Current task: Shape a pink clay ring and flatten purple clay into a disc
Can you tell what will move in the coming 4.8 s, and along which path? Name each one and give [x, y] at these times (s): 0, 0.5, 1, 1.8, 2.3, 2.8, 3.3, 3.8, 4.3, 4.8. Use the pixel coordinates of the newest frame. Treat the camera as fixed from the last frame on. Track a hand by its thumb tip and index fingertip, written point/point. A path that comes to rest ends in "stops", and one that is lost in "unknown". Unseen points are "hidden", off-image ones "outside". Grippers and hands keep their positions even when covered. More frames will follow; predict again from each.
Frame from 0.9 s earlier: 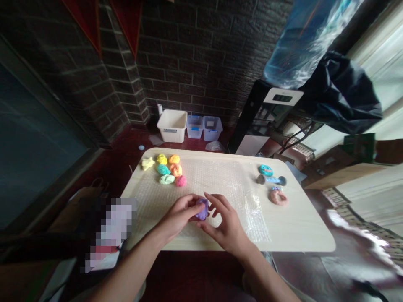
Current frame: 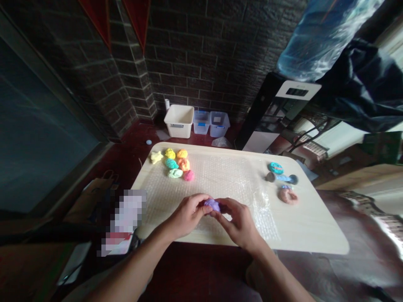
purple clay: [212, 206] [213, 211] [214, 205] [215, 213] [215, 217] [218, 215] [221, 219] [218, 221] stops
left hand: [213, 207]/[215, 204] [216, 203]/[214, 212] [219, 213]/[216, 204] [217, 205]/[214, 210] [216, 202]/[213, 210] [219, 208]/[214, 212] [222, 211]/[215, 214] [218, 204]/[216, 212] [224, 217]/[218, 221] [220, 209]/[216, 218]
right hand: [212, 212]/[212, 206] [216, 212]/[214, 212] [215, 206]/[214, 208] [216, 209]/[215, 211] [214, 211]/[214, 209] [221, 201]/[221, 216] [220, 204]/[219, 212] [221, 203]/[222, 216] [216, 207]/[215, 212] [220, 202]/[219, 213]

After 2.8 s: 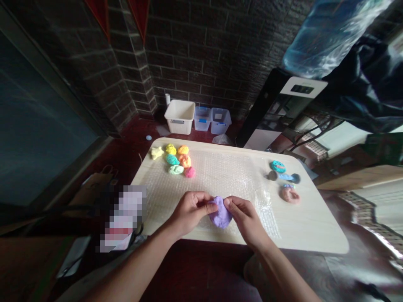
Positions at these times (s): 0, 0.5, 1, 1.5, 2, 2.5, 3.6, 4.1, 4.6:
purple clay: [220, 213] [223, 217] [220, 219] [222, 218] [222, 220] [220, 209] [221, 204] [219, 214] [218, 219]
left hand: [222, 206]/[216, 210] [224, 208]/[217, 212] [221, 202]/[218, 210] [226, 215]/[219, 219] [223, 207]/[218, 216] [221, 201]/[218, 204] [219, 201]/[216, 201] [226, 211]/[218, 210] [220, 201]/[215, 211]
right hand: [224, 199]/[223, 214] [223, 202]/[221, 210] [224, 201]/[224, 213] [218, 205]/[217, 210] [223, 200]/[221, 211] [226, 198]/[228, 211] [231, 197]/[230, 208] [224, 202]/[225, 214] [223, 199]/[223, 215]

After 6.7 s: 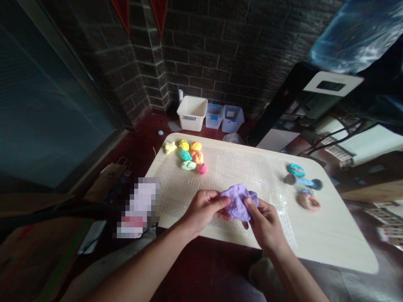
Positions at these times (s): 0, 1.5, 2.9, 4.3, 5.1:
purple clay: [239, 202] [237, 200] [241, 199] [237, 210] [228, 221]
left hand: [235, 198]/[233, 205] [241, 208]/[237, 208] [238, 204]/[233, 213] [237, 207]/[230, 209] [234, 197]/[224, 211]
right hand: [244, 199]/[243, 215] [231, 210]/[234, 220] [235, 216]/[234, 223] [234, 216]/[238, 218] [233, 209]/[229, 213]

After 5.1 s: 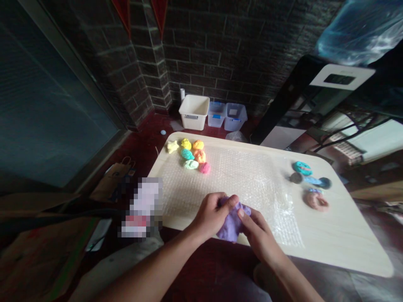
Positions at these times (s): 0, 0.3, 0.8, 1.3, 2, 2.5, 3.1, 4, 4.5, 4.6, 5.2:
purple clay: [232, 221] [229, 225] [229, 224] [230, 232] [237, 225] [238, 228] [237, 227] [238, 231] [240, 226] [241, 221] [239, 223]
left hand: [238, 197]/[228, 211] [237, 195]/[227, 212] [231, 190]/[219, 211] [235, 195]/[227, 214] [238, 199]/[229, 212] [240, 201]/[231, 215] [244, 205]/[236, 212] [244, 203]/[241, 210] [247, 208]/[242, 213] [246, 206]/[242, 212] [244, 207]/[241, 215]
right hand: [237, 209]/[233, 213] [234, 207]/[233, 224] [239, 206]/[236, 221] [236, 206]/[237, 224] [244, 205]/[242, 217] [243, 205]/[242, 218] [243, 203]/[247, 223] [245, 206]/[247, 222] [248, 203]/[251, 221] [250, 201]/[251, 219] [243, 204]/[248, 222]

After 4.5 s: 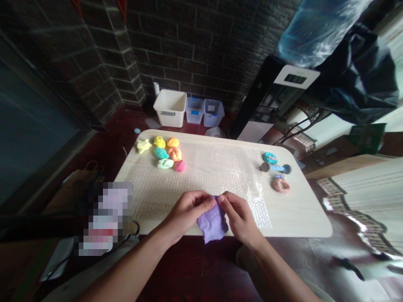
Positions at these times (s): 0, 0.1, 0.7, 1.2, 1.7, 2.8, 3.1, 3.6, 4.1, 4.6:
purple clay: [213, 220] [213, 215] [212, 217] [213, 220] [215, 216] [215, 218] [212, 212] [214, 218] [216, 211] [217, 216]
left hand: [219, 201]/[215, 207] [217, 199]/[215, 205] [216, 200]/[214, 209] [218, 201]/[215, 207] [218, 202]/[212, 210] [215, 199]/[218, 198] [211, 197]/[212, 198] [213, 201]/[213, 204] [212, 198]/[213, 200] [215, 202]/[214, 203]
right hand: [219, 196]/[224, 213] [221, 194]/[224, 211] [215, 198]/[221, 214] [218, 197]/[220, 214] [218, 200]/[217, 210] [216, 201]/[214, 211] [218, 198]/[217, 204] [214, 202]/[213, 209] [216, 201]/[212, 197] [215, 201]/[212, 200]

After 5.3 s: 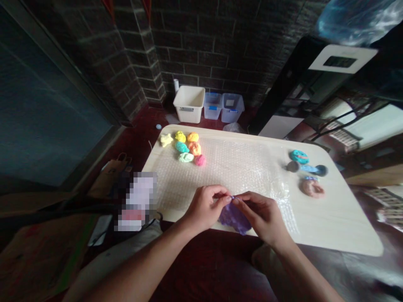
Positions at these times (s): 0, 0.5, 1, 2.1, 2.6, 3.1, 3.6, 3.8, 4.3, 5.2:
purple clay: [234, 216] [237, 219] [236, 214] [236, 210] [235, 207] [232, 209] [232, 213] [230, 207] [226, 210] [233, 203]
left hand: [230, 198]/[233, 202] [237, 199]/[235, 204] [239, 197]/[235, 203] [235, 192]/[231, 200] [234, 189]/[230, 196] [231, 188]/[226, 199] [231, 187]/[225, 203] [227, 185]/[224, 201] [222, 185]/[220, 193] [238, 198]/[232, 201]
right hand: [233, 202]/[229, 200] [239, 196]/[234, 196] [240, 195]/[238, 197] [236, 196]/[236, 202] [240, 194]/[237, 206] [237, 195]/[236, 208] [236, 194]/[239, 208] [237, 192]/[241, 209] [223, 223]/[231, 179] [239, 205]/[232, 196]

